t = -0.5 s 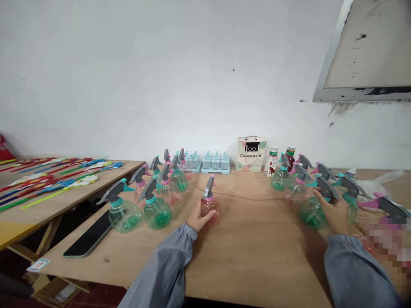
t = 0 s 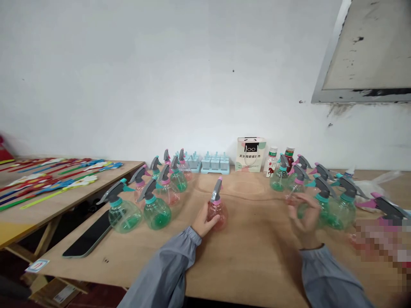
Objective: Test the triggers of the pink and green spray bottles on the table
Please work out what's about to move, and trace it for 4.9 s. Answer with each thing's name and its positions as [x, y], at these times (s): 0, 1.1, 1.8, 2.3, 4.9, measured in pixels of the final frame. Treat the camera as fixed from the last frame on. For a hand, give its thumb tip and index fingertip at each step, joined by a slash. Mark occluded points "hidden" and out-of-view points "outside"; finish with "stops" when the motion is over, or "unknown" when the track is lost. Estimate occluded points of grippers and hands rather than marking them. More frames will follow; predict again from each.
pink spray bottle: [216, 210] [254, 228] [252, 233] [249, 235] [344, 236]
green spray bottle: [156, 209] [179, 208] [205, 203] [206, 203] [211, 205]
left hand: [219, 215]/[216, 199] [181, 196]/[176, 197] [211, 210]/[199, 195] [210, 208]/[200, 195] [212, 209]/[204, 196]
right hand: [289, 205]/[297, 195] [254, 196]/[247, 195] [252, 201]/[243, 197] [248, 204]/[242, 201] unknown

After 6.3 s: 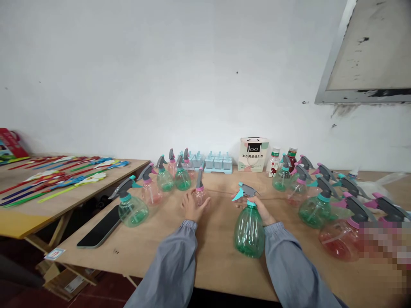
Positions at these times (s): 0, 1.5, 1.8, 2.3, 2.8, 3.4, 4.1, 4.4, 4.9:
green spray bottle: [249, 226] [247, 225] [247, 226] [246, 224] [268, 192] [268, 192] [267, 177] stops
pink spray bottle: [200, 195] [202, 195] [202, 195] [202, 195] [202, 194] [203, 195] [203, 195] [202, 194] [221, 204]
left hand: [206, 197]/[194, 190] [208, 200]/[198, 190] [209, 200]/[198, 189] [209, 200]/[198, 189] [208, 200]/[198, 189] [209, 200]/[198, 189] [208, 200]/[198, 189] [208, 201]/[198, 189] [224, 214]/[218, 197]
right hand: [246, 198]/[237, 194] [247, 198]/[239, 193] [247, 198]/[241, 196] [250, 197]/[245, 195] [266, 178]/[267, 178] [260, 199]/[277, 191] [258, 183]/[275, 182] [258, 179]/[275, 181] [223, 201]/[234, 184]

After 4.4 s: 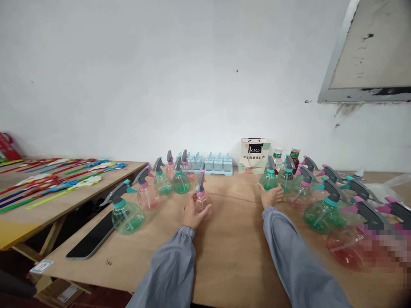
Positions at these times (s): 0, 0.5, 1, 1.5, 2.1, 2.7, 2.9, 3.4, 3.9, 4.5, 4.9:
pink spray bottle: [202, 198] [222, 209] [246, 221] [252, 226] [252, 230] [251, 230] [251, 228] [250, 226] [249, 224] [260, 209] [264, 206]
green spray bottle: [180, 180] [180, 180] [180, 180] [191, 190] [204, 201] stops
left hand: [209, 206]/[198, 193] [225, 220]/[219, 202] [190, 184]/[181, 178] unknown
right hand: [260, 181]/[278, 184] [225, 206]/[236, 188] [242, 201]/[242, 194] [252, 199]/[247, 198] [251, 202]/[245, 199] [251, 201]/[245, 198] [252, 200]/[248, 200] [254, 198]/[248, 192] [254, 198]/[250, 193] [268, 187]/[266, 189] [276, 188]/[273, 191]

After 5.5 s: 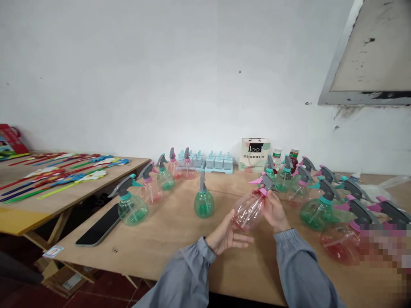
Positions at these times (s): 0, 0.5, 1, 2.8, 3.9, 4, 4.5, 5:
pink spray bottle: [251, 207] [249, 208] [282, 198] [277, 188] stops
green spray bottle: [204, 199] [204, 199] [204, 199] [255, 221] [247, 225] [248, 225] [249, 228] [252, 225]
pink spray bottle: [188, 167] [188, 167] [188, 167] [190, 162] [209, 199] stops
left hand: [234, 208]/[243, 217] [252, 228]/[234, 202] [200, 204]/[191, 195] [197, 166]/[193, 164] [214, 211]/[206, 193] stops
right hand: [268, 190]/[263, 189] [264, 191]/[262, 191] [278, 184]/[281, 183] [259, 198]/[252, 188] [247, 197]/[244, 195] [247, 198]/[244, 195] [250, 200]/[248, 198] [255, 200]/[253, 198]

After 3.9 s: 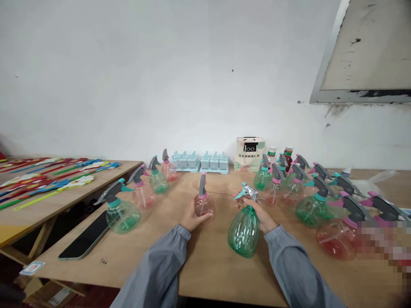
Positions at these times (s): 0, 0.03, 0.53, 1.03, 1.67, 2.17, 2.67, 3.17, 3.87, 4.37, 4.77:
green spray bottle: [245, 227] [245, 227] [246, 229] [249, 227] [247, 227] [252, 221] [272, 215] [290, 210] stops
pink spray bottle: [204, 202] [204, 202] [204, 202] [205, 202] [204, 202] [205, 203] [204, 203] [204, 203] [223, 213] [247, 223] [254, 232]
green spray bottle: [121, 212] [121, 212] [121, 212] [121, 212] [121, 212] [121, 212] [121, 212] [121, 212] [121, 212] [121, 212] [151, 206]
left hand: [211, 214]/[202, 195] [211, 214]/[202, 195] [211, 214]/[203, 195] [212, 214]/[203, 195] [212, 214]/[203, 195] [211, 214]/[203, 195] [211, 214]/[203, 195] [211, 215]/[203, 196] [224, 224]/[221, 202] [145, 194]/[108, 202] [156, 196]/[136, 199]
right hand: [244, 198]/[240, 195] [243, 199]/[240, 196] [247, 201]/[245, 199] [252, 200]/[249, 198] [249, 200]/[245, 193] [256, 197]/[255, 189] unknown

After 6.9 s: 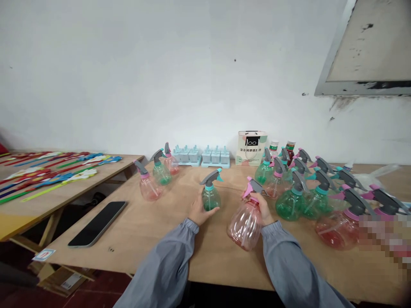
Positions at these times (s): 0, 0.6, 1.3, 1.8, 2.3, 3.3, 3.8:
pink spray bottle: [246, 220] [276, 223] [314, 229] stops
green spray bottle: [211, 194] [211, 194] [211, 194] [222, 203] [229, 207] [238, 212] [238, 214]
pink spray bottle: [149, 184] [149, 184] [149, 184] [149, 184] [148, 184] [198, 194] [198, 193]
left hand: [217, 207]/[205, 186] [217, 207]/[205, 186] [217, 207]/[204, 186] [223, 211]/[216, 191] [166, 180]/[143, 179] [207, 200]/[195, 187] [207, 200]/[195, 187]
right hand: [249, 193]/[246, 192] [277, 199]/[278, 199] [311, 210]/[340, 203] [235, 207]/[242, 189] [228, 197]/[235, 178] [242, 189]/[239, 187] [241, 192]/[238, 188]

